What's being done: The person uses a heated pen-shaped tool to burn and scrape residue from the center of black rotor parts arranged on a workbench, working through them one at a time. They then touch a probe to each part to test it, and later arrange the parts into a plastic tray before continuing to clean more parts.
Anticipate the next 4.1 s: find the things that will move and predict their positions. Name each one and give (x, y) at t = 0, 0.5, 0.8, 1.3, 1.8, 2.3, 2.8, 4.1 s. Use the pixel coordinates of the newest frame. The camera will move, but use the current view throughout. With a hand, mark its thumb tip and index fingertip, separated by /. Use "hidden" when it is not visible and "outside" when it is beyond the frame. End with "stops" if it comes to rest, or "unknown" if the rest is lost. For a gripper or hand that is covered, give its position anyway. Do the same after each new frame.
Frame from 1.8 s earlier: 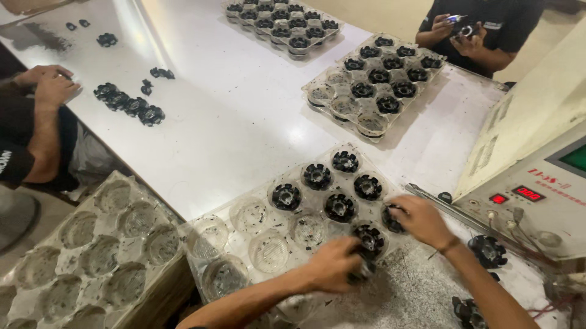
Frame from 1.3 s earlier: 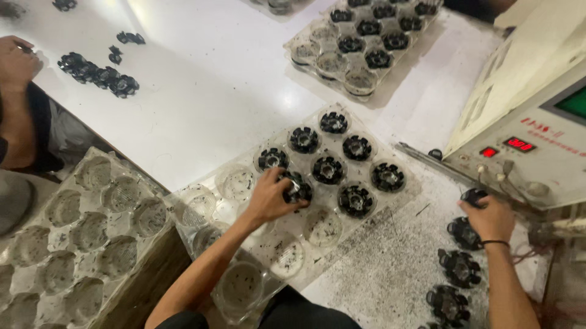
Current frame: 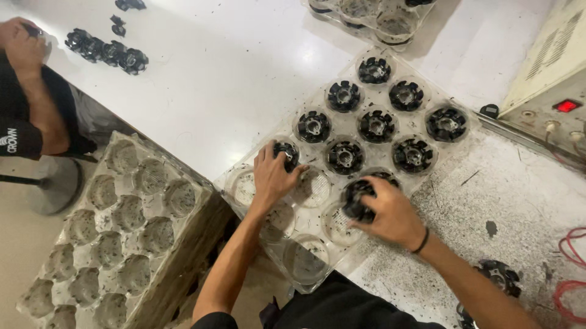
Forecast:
clear plastic tray: (346, 164) (346, 164) (346, 164) (346, 164) (346, 164) (333, 159) (344, 153) outside
black rotor part: (446, 123) (446, 123) (446, 123) (446, 123) (446, 123) (430, 127) (444, 115) outside
black rotor part: (344, 156) (344, 156) (344, 156) (344, 156) (344, 156) (336, 156) (345, 149) outside
black rotor part: (285, 155) (284, 155) (281, 157) (281, 157) (281, 157) (283, 155) (286, 149) outside
black rotor part: (360, 200) (312, 185) (310, 185) (310, 185) (310, 185) (314, 184) (316, 179) (316, 16)
black rotor part: (382, 185) (380, 187) (380, 187) (380, 187) (380, 187) (378, 186) (382, 181) (375, 33)
black rotor part: hidden (340, 222) (344, 221) (344, 221) (344, 221) (342, 219) (346, 213) (335, 50)
black rotor part: (497, 279) (497, 279) (489, 272) (497, 247) (410, 223) (276, 217) (271, 210) (268, 19)
black rotor part: (469, 315) (469, 315) (469, 315) (470, 317) (250, 185) (249, 184) (246, 177) outside
left hand: (307, 167)/(286, 163) (308, 171)/(285, 145) (351, 205)/(354, 176) (446, 320)/(461, 309) (263, 192)/(247, 185) (275, 218)/(260, 208) (263, 207)/(263, 196) (262, 6)/(264, 10)
right hand: (347, 225)/(358, 203) (338, 209)/(337, 194) (470, 269)/(487, 242) (467, 250)/(494, 223) (397, 235)/(410, 203) (397, 175)/(397, 167) (451, 106)/(475, 95) outside

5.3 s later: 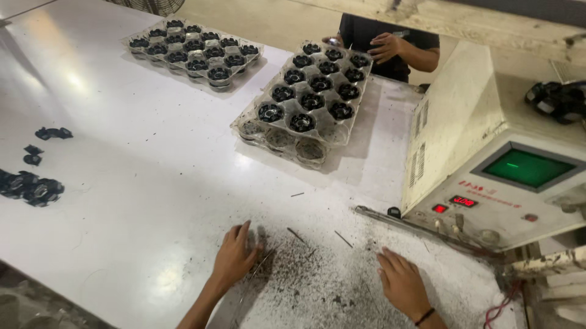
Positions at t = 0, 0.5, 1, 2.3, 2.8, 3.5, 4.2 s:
black rotor part: hidden hidden hidden (287, 277) (370, 291) outside outside
black rotor part: hidden hidden hidden hidden hidden (122, 248) (405, 322)
left hand: (260, 244)/(247, 220) outside/(213, 317) outside/(220, 306) (294, 309)/(275, 258) (348, 323)/(353, 273) (248, 257)/(219, 232) (374, 313)/(397, 309)
right hand: (381, 273)/(380, 257) outside outside outside (363, 310)/(373, 289) outside outside

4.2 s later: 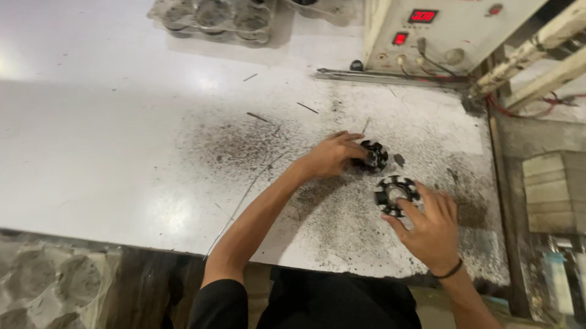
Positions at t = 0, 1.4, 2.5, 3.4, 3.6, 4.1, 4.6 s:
black rotor part: (396, 195) (394, 152) (399, 154) stops
black rotor part: (371, 156) (401, 122) stops
black rotor part: hidden (333, 150) (396, 197) (398, 197) (401, 195) stops
black rotor part: hidden hidden (281, 188) (405, 246) (405, 238) (411, 237) (411, 237)
black rotor part: hidden hidden hidden (309, 197) (309, 197) (328, 187) (351, 181)
thin solder wire: (247, 194) (247, 194) (247, 194) (247, 194) (247, 194) (247, 194) (279, 161)
left hand: (348, 166)/(367, 155) (338, 173)/(336, 142) (293, 203)/(277, 194) (386, 218)/(394, 197) (390, 217)/(395, 194) (324, 218)/(323, 179) (265, 186)/(267, 172)
right hand: (385, 219)/(400, 202) (384, 174)/(396, 156) (391, 219)/(397, 204) (384, 266)/(405, 251) (380, 254)/(401, 242) (335, 218)/(341, 182) (343, 197)/(357, 182)

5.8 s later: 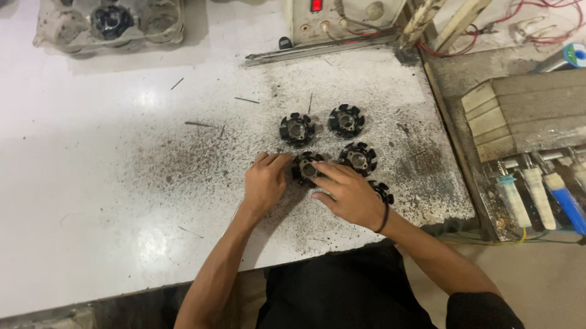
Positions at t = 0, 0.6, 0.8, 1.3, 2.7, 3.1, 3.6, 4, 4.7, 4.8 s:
soldering iron with white handle and teal collar: (510, 192) (519, 210) (493, 250) (388, 188) (428, 236) (455, 215) (430, 196) (417, 174) (409, 144) (405, 141)
thin solder wire: hidden (414, 220) (423, 222) hidden hidden hidden hidden hidden (280, 223) (281, 233)
left hand: (282, 169)/(291, 158) (364, 221)/(375, 215) (395, 231)/(401, 229) (386, 204)/(394, 199) (361, 228)/(369, 214) (347, 213)/(357, 201) (343, 184)/(349, 176) (353, 186)/(357, 176) (331, 128)/(336, 120) (332, 135)/(337, 129)
right hand: (322, 192)/(324, 179) (506, 220)/(523, 220) (479, 251)/(498, 253) (365, 262)/(373, 241) (418, 238)/(417, 220) (453, 216)/(442, 206) (433, 199)/(427, 189) (413, 176)/(409, 164) (413, 145)/(409, 135) (410, 141)/(406, 133)

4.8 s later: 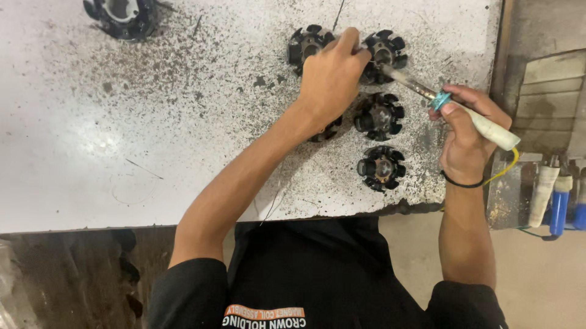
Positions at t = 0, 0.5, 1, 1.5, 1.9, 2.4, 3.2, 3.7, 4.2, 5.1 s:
black rotor part: (121, 13) (121, 13) (121, 13) (121, 13) (121, 13) (121, 13) hidden hidden (129, 3) (314, 182)
soldering iron with white handle and teal collar: (453, 108) (462, 79) (432, 95) (396, 88) (391, 55) (405, 122) (395, 158) (403, 131) (426, 157) (429, 198)
thin solder wire: (273, 203) (278, 200) (236, 187) (248, 200) (251, 201) hidden hidden hidden hidden hidden
left hand: (351, 65)/(360, 60) (360, 67)/(378, 57) (290, 52)/(299, 43) (285, 70)/(298, 56) (301, 66)/(307, 56) (285, 103)/(299, 93) (297, 127)/(308, 123) (301, 132)/(305, 123) outside (308, 206)/(311, 180)
right hand: (452, 106)/(449, 92) (449, 73)/(446, 62) (431, 89)/(427, 74) (388, 84)/(385, 71) (379, 50)/(372, 48) (400, 116)/(397, 100) (382, 152)/(384, 137) (395, 130)/(390, 122) (425, 160)/(420, 144) (428, 198)/(429, 183)

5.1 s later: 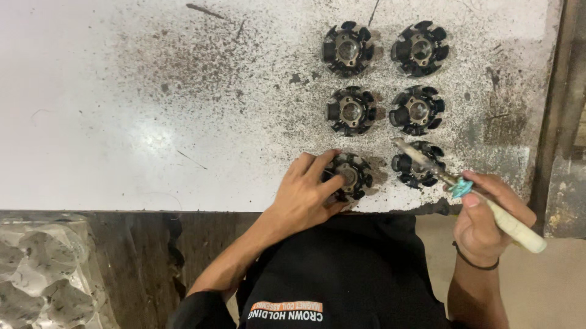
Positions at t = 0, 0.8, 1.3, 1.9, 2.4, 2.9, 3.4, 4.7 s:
black rotor part: (347, 176) (359, 171) stops
black rotor part: hidden hidden hidden (217, 53) (237, 43) (292, 107) (295, 126) (295, 126)
soldering iron with white handle and teal collar: (474, 197) (421, 242) (423, 242) (464, 198) (446, 172) (420, 167) (385, 168) (379, 156)
thin solder wire: hidden (349, 186) (350, 184) (288, 190) (227, 197) (227, 197) (295, 139) (292, 136)
left hand: (341, 202)/(344, 175) (325, 192)/(341, 178) (331, 196)/(347, 180) (172, 160)/(191, 167) (269, 64)/(214, 25) (290, 135)/(288, 87) (280, 152)/(280, 138) (281, 149)/(283, 132)
right hand: (473, 197)/(475, 181) (411, 236)/(417, 218) (409, 233)/(417, 214) (469, 195)/(454, 184) (442, 170)/(444, 154) (410, 168)/(414, 148) (374, 168)/(376, 149) (374, 159)/(370, 141)

